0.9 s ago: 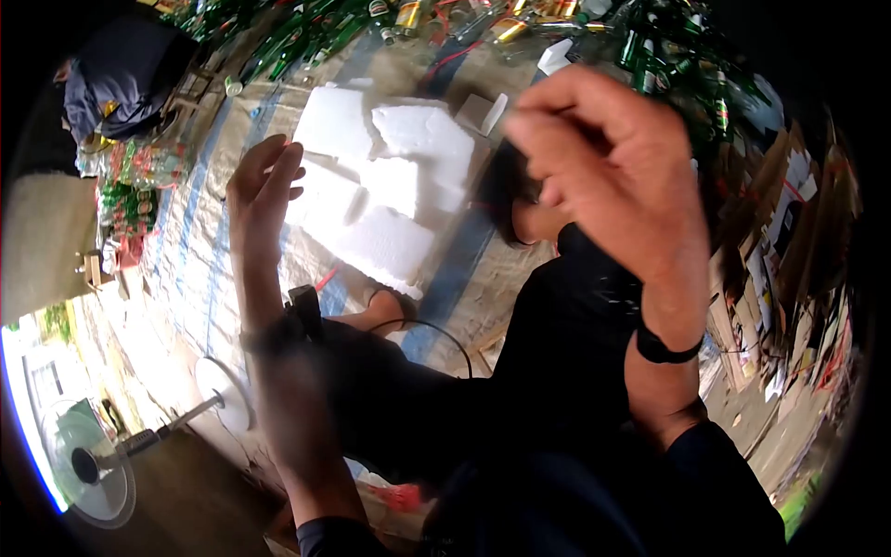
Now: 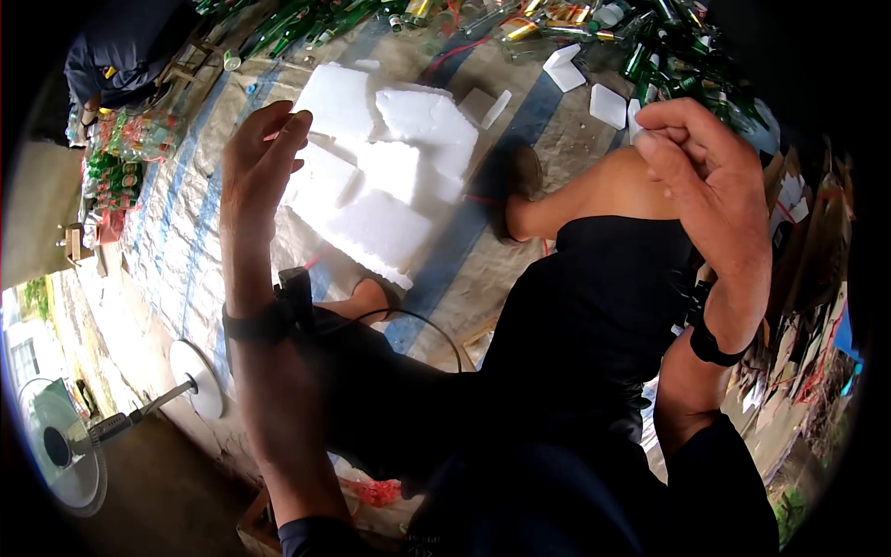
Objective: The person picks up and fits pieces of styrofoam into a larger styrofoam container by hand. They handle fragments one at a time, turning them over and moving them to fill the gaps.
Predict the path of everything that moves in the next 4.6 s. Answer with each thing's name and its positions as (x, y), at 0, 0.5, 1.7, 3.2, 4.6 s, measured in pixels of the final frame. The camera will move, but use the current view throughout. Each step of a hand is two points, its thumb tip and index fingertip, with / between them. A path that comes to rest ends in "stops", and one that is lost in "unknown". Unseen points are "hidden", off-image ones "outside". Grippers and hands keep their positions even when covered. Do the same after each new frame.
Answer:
small flat white styrofoam block: (607, 106) (607, 106) (607, 106) (573, 91) (313, 162)
left hand: (307, 104)/(288, 103) (308, 111)/(295, 105) (334, 118)/(320, 108) (310, 89)/(287, 99) (169, 182)/(182, 147)
right hand: (641, 140)/(642, 122) (656, 192)/(659, 172) (614, 153)/(629, 142) (567, 111)/(593, 105) (354, 176)/(344, 131)

